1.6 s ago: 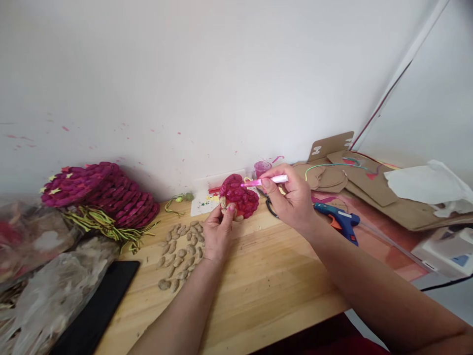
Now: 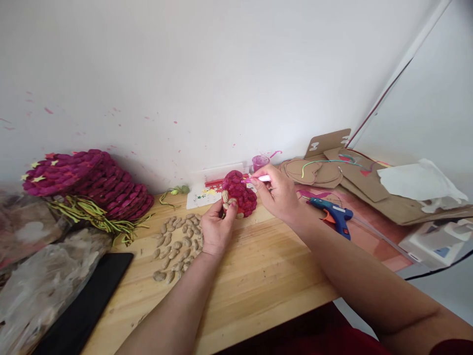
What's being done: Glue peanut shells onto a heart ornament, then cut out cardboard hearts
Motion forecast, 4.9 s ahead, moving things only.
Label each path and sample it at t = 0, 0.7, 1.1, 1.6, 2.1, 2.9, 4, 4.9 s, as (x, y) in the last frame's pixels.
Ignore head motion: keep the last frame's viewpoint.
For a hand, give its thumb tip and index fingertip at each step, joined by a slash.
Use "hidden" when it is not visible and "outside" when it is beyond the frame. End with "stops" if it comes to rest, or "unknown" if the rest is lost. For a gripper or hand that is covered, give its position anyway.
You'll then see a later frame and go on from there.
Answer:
pink and white paint pen: (256, 179) (254, 181) (245, 192) (242, 193) (247, 188) (263, 157) (247, 181) (246, 190)
left hand: (236, 202)/(236, 205) (236, 202)/(236, 208) (239, 203)/(238, 211) (238, 204)/(237, 212) (238, 202)/(235, 215) (239, 201)/(235, 214) (238, 201)/(233, 217) (238, 204)/(239, 213)
right hand: (252, 179)/(253, 181) (252, 181)/(253, 182) (242, 191)/(243, 193) (241, 195)/(239, 196) (247, 188)/(245, 189) (260, 159)/(261, 159) (240, 180)/(247, 177) (244, 190)/(245, 189)

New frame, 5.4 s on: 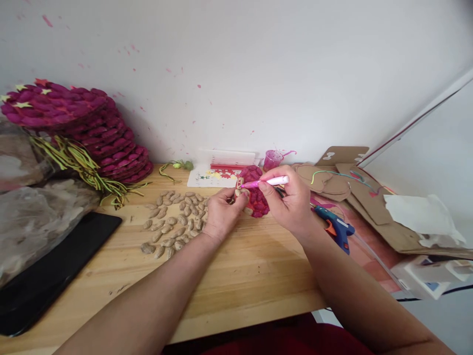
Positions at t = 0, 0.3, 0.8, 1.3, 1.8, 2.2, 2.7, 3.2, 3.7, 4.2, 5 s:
pink and white paint pen: (265, 182) (261, 184) (259, 184) (261, 183) (265, 180) (266, 181) (263, 183) (264, 181) (267, 180) (281, 169) (276, 152)
left hand: (248, 193)/(243, 204) (250, 194)/(246, 202) (250, 193)/(247, 199) (251, 192)/(244, 201) (252, 192)/(245, 202) (252, 192)/(245, 200) (252, 192)/(245, 200) (252, 194)/(249, 195) (250, 194)/(249, 193) (248, 192)/(246, 196) (248, 191)/(245, 198)
right hand: (261, 183)/(263, 182) (256, 183)/(258, 186) (256, 184)/(258, 184) (259, 183)/(261, 183) (263, 181)/(263, 180) (263, 181)/(265, 181) (260, 183)/(261, 183) (262, 181)/(262, 181) (264, 181)/(265, 182) (281, 167)/(282, 167) (275, 151)/(275, 152)

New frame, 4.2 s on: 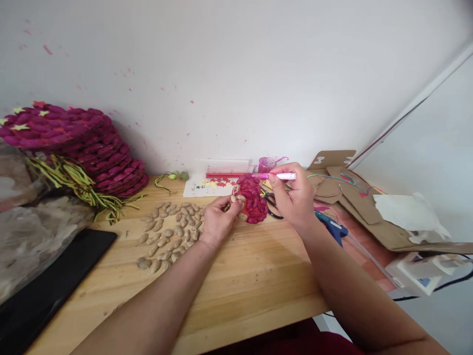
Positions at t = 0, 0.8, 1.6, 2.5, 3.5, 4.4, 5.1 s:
pink and white paint pen: (273, 177) (270, 159) (270, 166) (259, 184) (260, 184) (257, 189) (255, 191)
right hand: (272, 175)/(274, 175) (268, 159)/(269, 159) (275, 153)/(274, 163) (259, 182)/(260, 182) (261, 182)/(260, 183) (256, 187)/(255, 188) (254, 190)/(253, 192)

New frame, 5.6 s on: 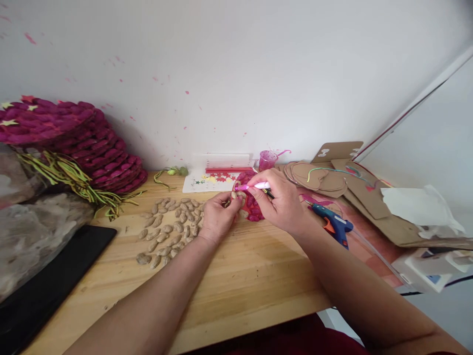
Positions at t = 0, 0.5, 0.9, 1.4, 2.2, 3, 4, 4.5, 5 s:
pink and white paint pen: (253, 186) (257, 181) (258, 181) (256, 182) (261, 179) (258, 182) (259, 180) stops
right hand: (252, 187)/(251, 189) (257, 181)/(256, 182) (257, 180)/(256, 180) (256, 182)/(255, 181) (260, 178)/(260, 179) (258, 182)/(257, 183) (259, 180)/(258, 181) stops

